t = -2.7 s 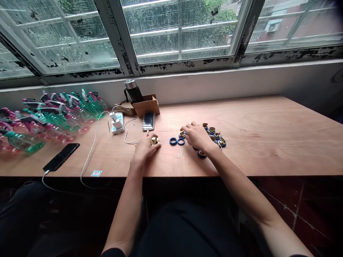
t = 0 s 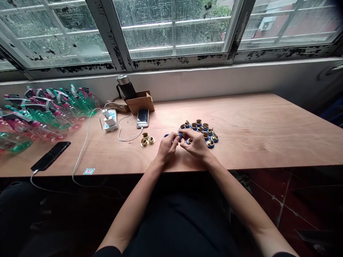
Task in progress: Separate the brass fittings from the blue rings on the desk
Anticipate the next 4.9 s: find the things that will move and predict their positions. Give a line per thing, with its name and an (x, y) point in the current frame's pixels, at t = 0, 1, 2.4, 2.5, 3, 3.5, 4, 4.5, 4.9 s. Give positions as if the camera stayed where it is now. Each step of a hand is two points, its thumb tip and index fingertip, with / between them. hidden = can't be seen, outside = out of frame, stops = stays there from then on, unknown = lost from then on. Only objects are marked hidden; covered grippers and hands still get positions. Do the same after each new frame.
left hand: (180, 138)/(180, 140) (178, 136)/(178, 133) (180, 137)/(177, 133) (181, 138)/(177, 132) (180, 137)/(178, 131) (180, 138)/(177, 134) (179, 137)/(179, 132) (181, 138)/(179, 135) (180, 139)/(177, 131)

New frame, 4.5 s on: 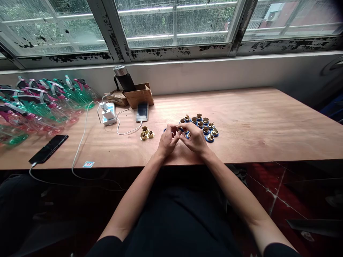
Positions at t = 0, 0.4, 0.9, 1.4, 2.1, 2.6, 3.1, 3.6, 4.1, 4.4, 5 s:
brass fitting: (180, 129) (180, 128) (181, 129) (182, 129) (183, 131) (183, 131) (183, 130) (156, 122) (157, 123) (160, 123) (171, 125)
left hand: (181, 132)/(178, 129) (180, 133)/(177, 125) (184, 136)/(179, 128) (182, 135)/(178, 126) (178, 137)/(176, 126) (178, 136)/(179, 127) (178, 133)/(180, 128) (156, 121)/(156, 117) (162, 122)/(154, 119) (165, 123)/(159, 120) (175, 129)/(171, 121)
right hand: (183, 133)/(176, 128) (181, 133)/(178, 125) (184, 133)/(178, 126) (180, 134)/(178, 125) (181, 136)/(177, 125) (181, 136)/(179, 125) (182, 134)/(178, 127) (176, 131)/(171, 124) (175, 134)/(171, 128) (175, 135)/(171, 128) (175, 130)/(173, 124)

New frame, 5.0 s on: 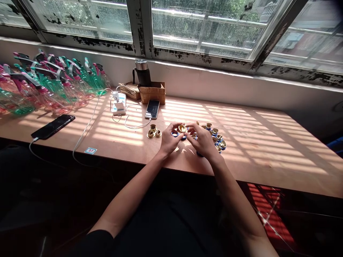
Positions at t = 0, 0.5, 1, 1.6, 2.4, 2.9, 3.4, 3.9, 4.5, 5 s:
brass fitting: (182, 128) (191, 134) (192, 136) (193, 136) (156, 138) stops
brass fitting: (201, 151) (201, 151) (201, 151) (201, 151) (201, 151) (201, 151) (201, 151) (201, 151) (199, 150) (196, 135)
blue ring: (199, 154) (199, 154) (199, 154) (199, 154) (199, 154) (199, 154) (199, 154) (199, 154) (197, 153) (190, 135)
left hand: (185, 133)/(183, 124) (193, 141)/(194, 130) (192, 133)/(191, 138) (190, 137)/(191, 135) (156, 140)/(155, 136) (156, 140)/(154, 134) (157, 141)/(162, 130) (158, 140)/(161, 132) (159, 134)/(160, 119) (192, 137)/(190, 139)
right hand: (186, 134)/(185, 128) (191, 139)/(193, 140) (192, 138)/(194, 140) (196, 137)/(196, 142) (185, 145)/(186, 147) (182, 149)/(181, 151) (181, 149)/(181, 151) (200, 144)/(198, 142) (198, 153)/(194, 149) (192, 141)/(189, 131)

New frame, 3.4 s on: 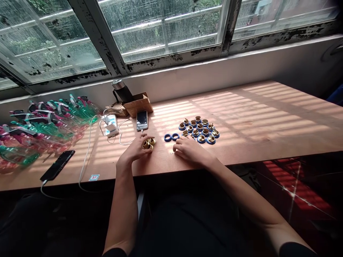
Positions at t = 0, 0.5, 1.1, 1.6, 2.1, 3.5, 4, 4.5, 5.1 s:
brass fitting: hidden (196, 146) (193, 147) (183, 134) (182, 134) stops
blue ring: (196, 149) (196, 149) (192, 150) (178, 136) (178, 134) (179, 136) (178, 138) (178, 135) (178, 134)
left hand: (152, 150)/(155, 138) (153, 149)/(155, 140) (152, 143)/(149, 128) (178, 137)/(178, 139) (178, 135)/(179, 137) (180, 138)/(176, 133) stops
right hand: (176, 151)/(176, 152) (191, 140)/(189, 139) (193, 150)/(188, 147) (181, 140)/(175, 133) (179, 139)/(175, 130) (180, 141)/(175, 133) (182, 142)/(173, 133) (182, 141)/(175, 130) (180, 140)/(177, 131)

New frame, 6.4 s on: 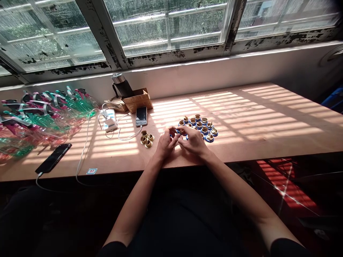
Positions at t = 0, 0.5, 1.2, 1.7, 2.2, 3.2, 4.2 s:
brass fitting: (180, 131) (179, 131) (179, 132) (179, 131) (177, 132) (158, 126) (156, 124)
blue ring: (177, 131) (178, 131) (177, 132) (180, 132) (181, 130) (173, 130) (167, 133)
left hand: (179, 135)/(176, 129) (177, 133)/(176, 128) (179, 136)/(176, 131) (181, 138)/(177, 130) (179, 138)/(177, 130) (162, 127)/(153, 122) (160, 127)/(152, 123)
right hand: (180, 137)/(175, 129) (182, 136)/(175, 129) (181, 137)/(174, 130) (180, 136)/(176, 128) (180, 134)/(176, 128) (172, 134)/(169, 126) (165, 138)/(163, 133)

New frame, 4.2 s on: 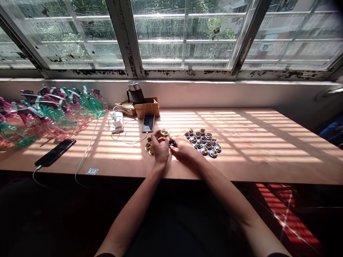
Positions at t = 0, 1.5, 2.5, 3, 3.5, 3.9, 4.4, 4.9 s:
brass fitting: (165, 133) (168, 138) stops
left hand: (168, 136)/(161, 130) (163, 135)/(169, 139) (163, 135)/(168, 144) (164, 135)/(169, 142) (163, 135)/(168, 143) (164, 135)/(168, 144) (165, 136)/(168, 144) (165, 136)/(170, 141)
right hand: (170, 147)/(168, 142) (168, 143)/(169, 145) (168, 145)/(170, 146) (168, 144)/(171, 145) (168, 144)/(171, 146) (168, 145)/(173, 147) stops

